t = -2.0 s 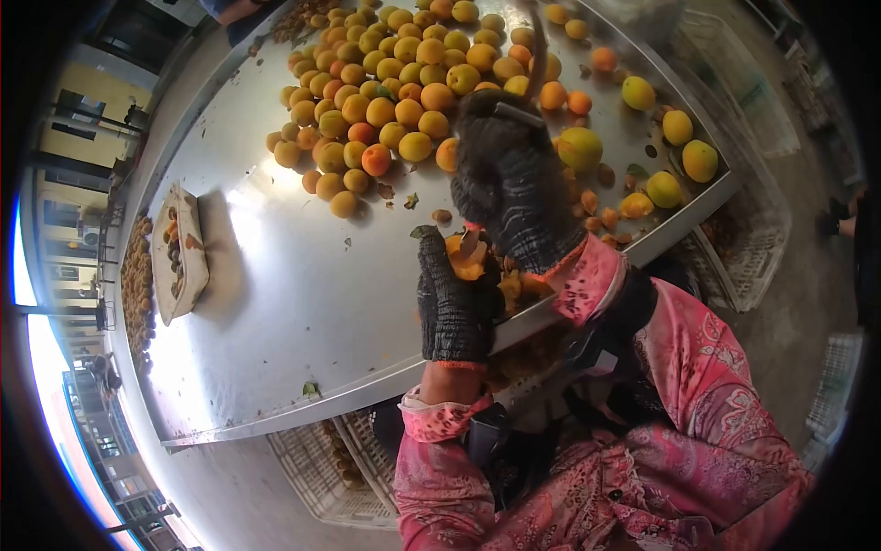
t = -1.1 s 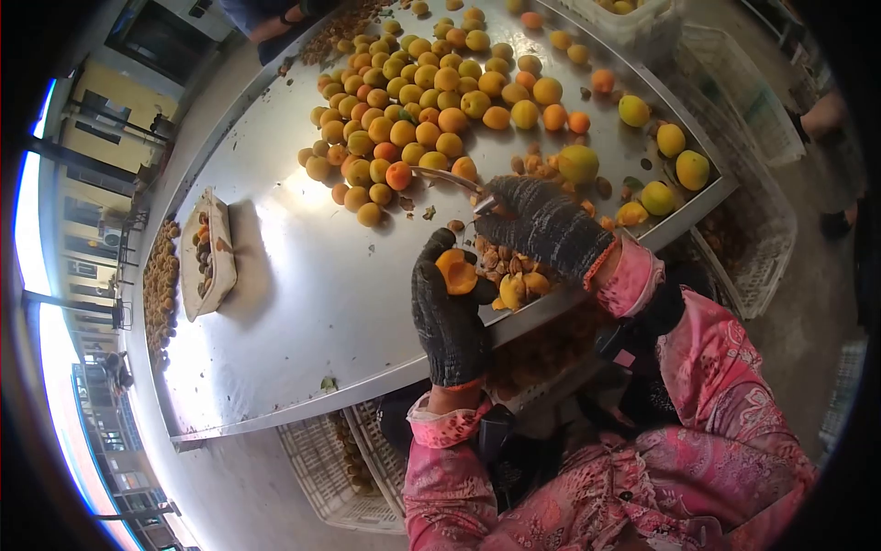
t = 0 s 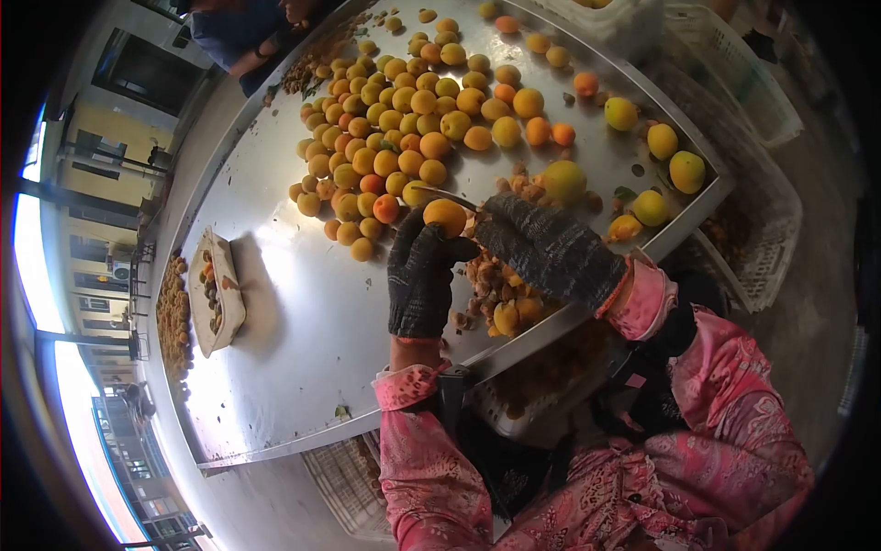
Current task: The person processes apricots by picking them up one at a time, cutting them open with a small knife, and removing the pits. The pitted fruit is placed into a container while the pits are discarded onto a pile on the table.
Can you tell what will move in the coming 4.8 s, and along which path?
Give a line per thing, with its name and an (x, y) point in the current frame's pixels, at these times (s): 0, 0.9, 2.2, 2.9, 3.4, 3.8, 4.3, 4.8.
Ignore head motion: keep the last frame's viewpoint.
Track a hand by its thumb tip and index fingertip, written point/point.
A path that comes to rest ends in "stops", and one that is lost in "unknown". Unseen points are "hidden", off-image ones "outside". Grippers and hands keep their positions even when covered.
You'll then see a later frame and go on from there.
red-handled curved knife: (475, 209) (448, 243) (450, 255) (438, 261) (459, 256) (449, 267) (490, 225) (494, 275)
orange apricot: (445, 218) (431, 244) (433, 258) (419, 257) (451, 276) (451, 280) (469, 277) (467, 310)
left hand: (455, 238)/(445, 215) (443, 257)/(429, 239) (423, 257)/(444, 256) (419, 264)/(439, 255) (464, 294)/(455, 264) (453, 273)/(439, 258) (453, 301)/(446, 277) (457, 365)/(449, 323)
right hand: (493, 246)/(486, 227) (474, 294)/(449, 264) (481, 295)/(448, 266) (465, 313)/(435, 282) (465, 306)/(448, 242) (460, 303)/(448, 257) (488, 282)/(473, 244) (476, 326)/(461, 285)

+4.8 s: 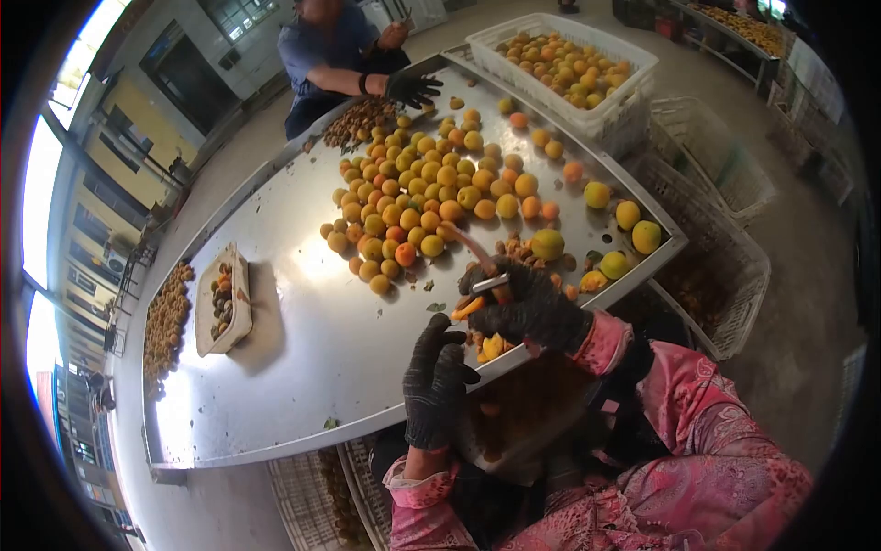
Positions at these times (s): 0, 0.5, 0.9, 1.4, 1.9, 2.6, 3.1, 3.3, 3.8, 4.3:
red-handled curved knife: (490, 282) (485, 265) (465, 274) (462, 258) (477, 256) (474, 278) (473, 276) (474, 275) (453, 261) (430, 277)
orange apricot: (469, 307) (447, 289) (446, 290) (447, 300) (445, 301) (494, 383) hidden hidden hidden hidden
yellow apricot: (380, 285) (380, 285) (380, 285) (380, 285) (380, 285) (380, 285) (380, 285) (382, 283) (415, 273) (424, 281)
left hand: (457, 347)/(453, 323) (444, 294)/(445, 277) (442, 297)/(446, 282) (439, 304)/(439, 283) (443, 306)/(441, 292) (491, 389)/(487, 364) (402, 303)/(382, 290) (390, 284)/(370, 272) (411, 281)/(410, 261) (427, 289)/(425, 274)
right hand: (475, 316)/(467, 289) (462, 304)/(454, 283) (465, 307)/(465, 287) (464, 284)/(458, 276) (468, 281)/(473, 278) (478, 304)/(478, 278) (483, 298)/(482, 287) (490, 306)/(485, 292) (485, 305)/(463, 287) (464, 322)/(446, 302)

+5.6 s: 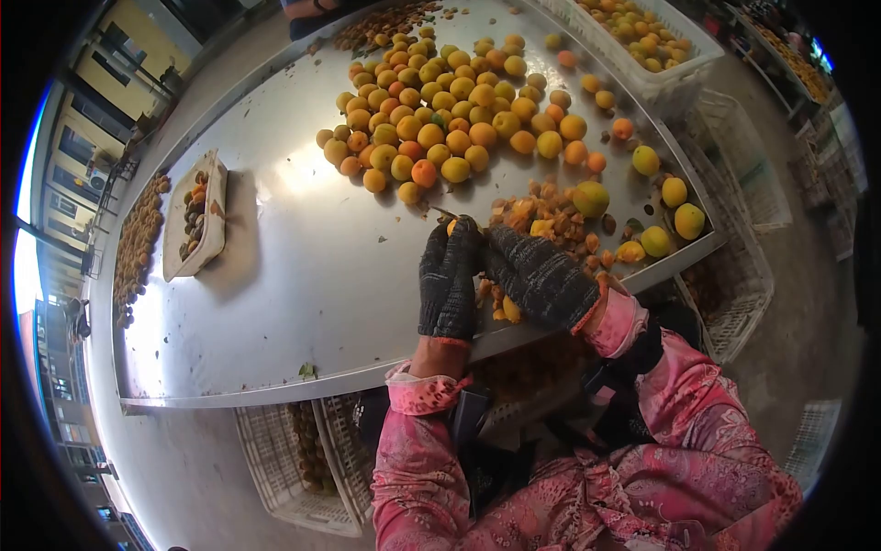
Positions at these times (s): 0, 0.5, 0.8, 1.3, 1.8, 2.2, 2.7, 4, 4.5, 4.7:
red-handled curved knife: (478, 229) (436, 244) (463, 241) (458, 238) (478, 239) (478, 239) (467, 231) (524, 138) (528, 174) (501, 205)
yellow apricot: (456, 227) (428, 225) (442, 218) (430, 226) (455, 208) (409, 200) (413, 213) (591, 330) (485, 251) (443, 225)
left hand: (467, 226)/(474, 226) (402, 214)/(434, 214) (415, 210)/(453, 213) (408, 217)/(433, 223) (473, 211)/(445, 201) (396, 196)/(413, 203) (403, 208)/(410, 205) (584, 334)/(598, 307) (483, 258)/(493, 225) (456, 237)/(442, 206)
right hand: (501, 281)/(485, 250) (501, 370)/(480, 347) (485, 382)/(467, 355) (468, 398)/(439, 359) (451, 374)/(436, 336) (484, 300)/(474, 271) (471, 261)/(476, 229) (533, 172)/(537, 138) (526, 180)/(527, 154) (510, 213)/(492, 199)

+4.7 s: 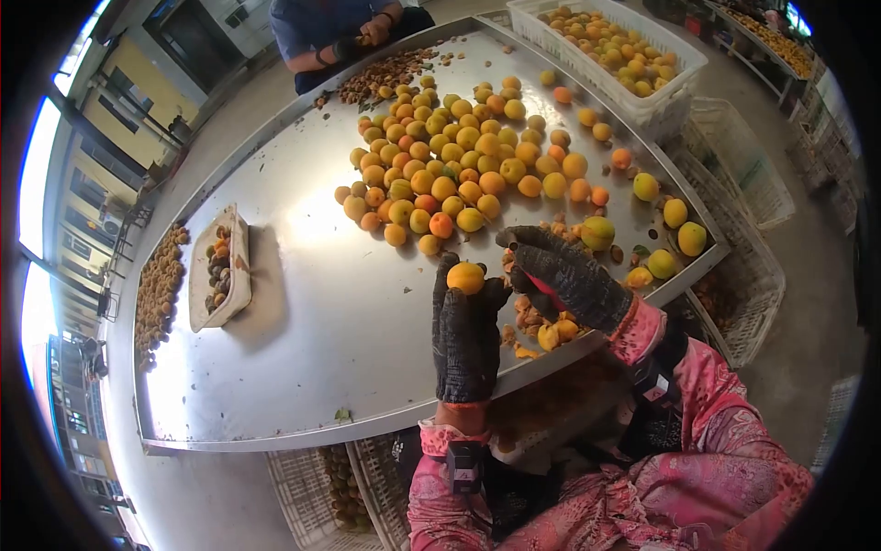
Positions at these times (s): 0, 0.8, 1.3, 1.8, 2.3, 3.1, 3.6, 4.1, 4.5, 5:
red-handled curved knife: (515, 258) (506, 285) (509, 285) (509, 283) (506, 285) (529, 283) (523, 285) (548, 261) (560, 274) (540, 267)
yellow apricot: (465, 278) (462, 278) (474, 284) (485, 278) (479, 278) (467, 280) (517, 298) (526, 281) (541, 298) (509, 287)
left hand: (477, 288)/(462, 259) (449, 287)/(463, 272) (472, 293)/(470, 275) (476, 282)/(490, 271) (473, 282)/(479, 270) (469, 281)/(476, 281) (529, 321)/(506, 285) (507, 308)/(521, 305) (570, 398)/(571, 368) (516, 313)/(492, 281)
right hand: (523, 261)/(506, 249) (516, 320)/(513, 294) (523, 317)/(515, 294) (522, 324)/(509, 300) (520, 325)/(506, 298) (532, 312)/(515, 292) (520, 324)/(512, 278) (535, 293)/(517, 272) (559, 296)/(535, 272) (529, 281)/(513, 271)

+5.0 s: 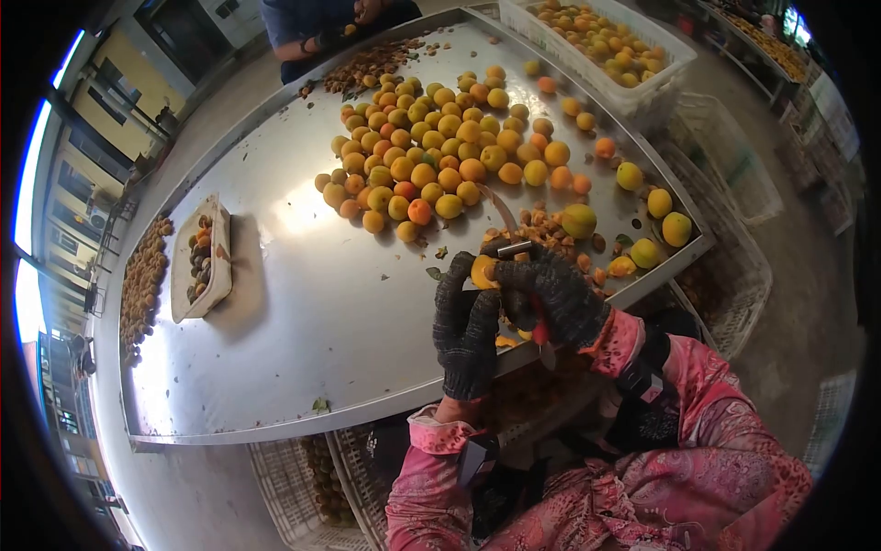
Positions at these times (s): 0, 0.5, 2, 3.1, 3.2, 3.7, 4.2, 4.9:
red-handled curved knife: (515, 248) (508, 264) (572, 186) (495, 294) (508, 263) (493, 277) (501, 282) (508, 278)
yellow apricot: (485, 271) (460, 274) (521, 292) hidden hidden hidden (488, 289) (492, 288)
left hand: (492, 298)/(468, 265) (437, 268)/(468, 250) (530, 292)/(510, 274) (492, 279)/(505, 269) (483, 272)/(506, 260) (468, 274)/(492, 267) (465, 274)/(492, 277) (469, 274)/(489, 275)
right hand: (504, 265)/(488, 255) (494, 277)/(483, 270) (557, 189)/(548, 190) (475, 293)/(463, 277) (467, 282)/(453, 263) (492, 296)/(486, 270) (497, 297)/(494, 273) (505, 302)/(493, 271)

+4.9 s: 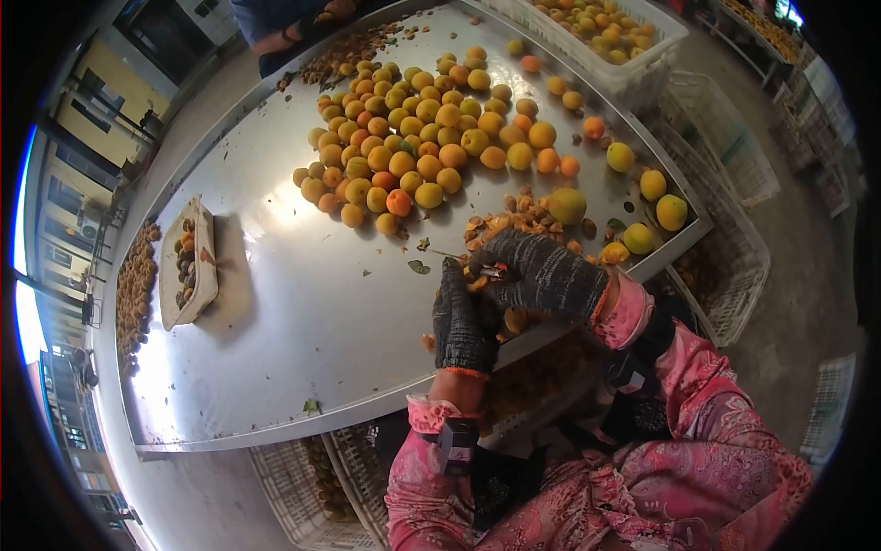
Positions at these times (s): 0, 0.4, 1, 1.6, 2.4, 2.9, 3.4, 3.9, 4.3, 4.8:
red-handled curved knife: (491, 271) (503, 271) (504, 264) (528, 214) (538, 234) (610, 231) (558, 203) (554, 216) (524, 264) (530, 312)
yellow apricot: (476, 281) (487, 281) (472, 277) (503, 286) (394, 447) (499, 426) hidden hidden hidden hidden
yellow-green apricot: (429, 196) (429, 196) (429, 196) (429, 196) (429, 196) (429, 196) (429, 196) (447, 191) (470, 248) (483, 305)
left hand: (451, 268)/(473, 267) (463, 262)/(484, 267) (447, 257)/(476, 259) (475, 273)/(496, 273) (358, 449)/(389, 429) (488, 424)/(505, 420) (437, 265)/(435, 256) (454, 197)/(437, 179) (474, 267)/(473, 233) (495, 330)/(486, 290)
right hand: (489, 297)/(475, 265) (498, 297)/(475, 256) (491, 281)/(477, 255) (505, 227)/(506, 213) (529, 249)/(521, 206) (596, 239)/(596, 223) (566, 211)/(552, 205) (562, 223)/(547, 215) (551, 310)/(531, 280) (566, 356)/(539, 334)

